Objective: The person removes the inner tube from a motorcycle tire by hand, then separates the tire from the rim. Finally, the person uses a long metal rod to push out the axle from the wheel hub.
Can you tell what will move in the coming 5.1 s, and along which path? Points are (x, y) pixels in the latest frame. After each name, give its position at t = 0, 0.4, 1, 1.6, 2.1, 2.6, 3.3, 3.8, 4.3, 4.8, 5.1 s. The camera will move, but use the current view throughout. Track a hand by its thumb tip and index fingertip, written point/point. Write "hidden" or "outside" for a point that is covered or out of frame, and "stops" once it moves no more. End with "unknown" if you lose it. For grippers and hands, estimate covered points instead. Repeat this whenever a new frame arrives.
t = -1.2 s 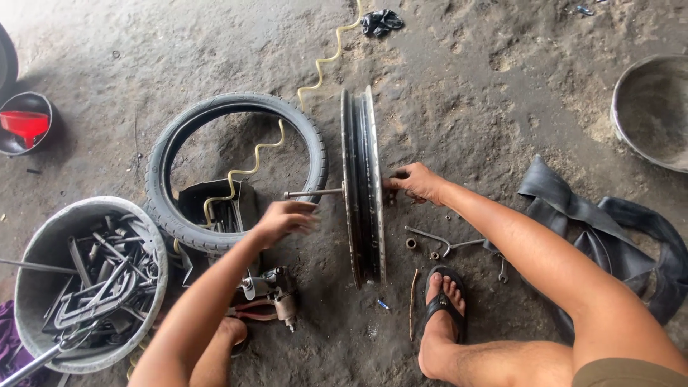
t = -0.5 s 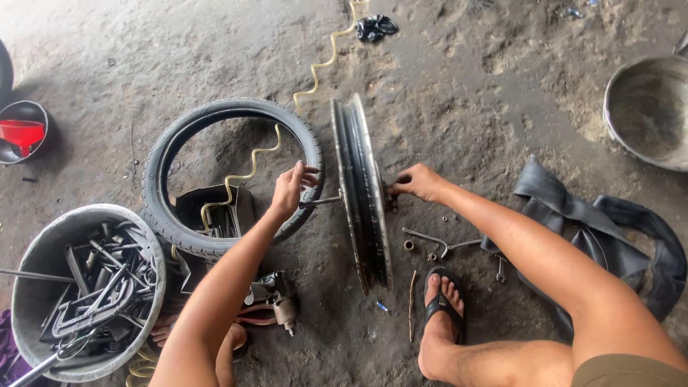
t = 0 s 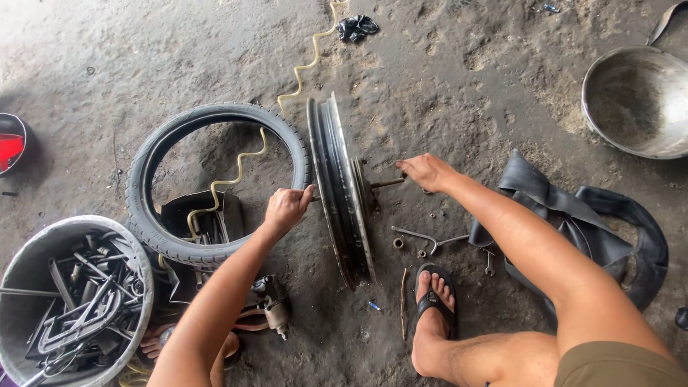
cylindrical metal spacer: (398, 243) (398, 243) (398, 243) (398, 243) (398, 243) (392, 234) (384, 192) stops
small metal axle nut: (421, 254) (421, 254) (421, 254) (421, 254) (421, 254) (421, 254) (421, 254) (427, 212) (412, 185) (394, 186) (395, 185)
right hand: (399, 165)/(402, 180) (377, 171)/(383, 183) (376, 173)/(387, 191) (378, 153)/(382, 170) (397, 179)/(402, 172) (387, 240)/(394, 232) (393, 205)/(401, 195) (419, 216)/(423, 214) (410, 194)/(415, 190) (396, 194)/(401, 185) (395, 195)/(398, 184)

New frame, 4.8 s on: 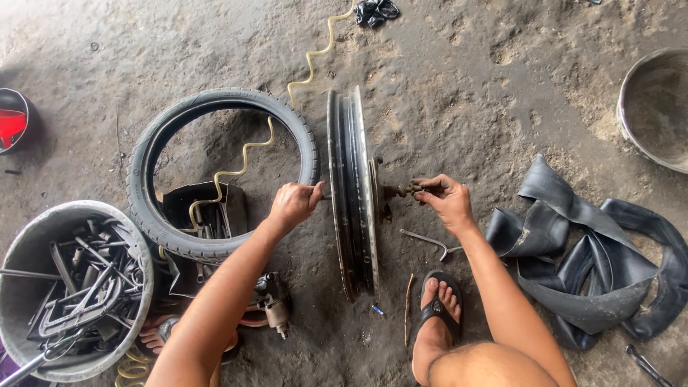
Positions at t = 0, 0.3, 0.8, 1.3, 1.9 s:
right hand: (415, 193)/(421, 183) (414, 193)/(419, 182) (414, 191)/(420, 183) (419, 180)/(423, 198) (418, 185)/(416, 187)

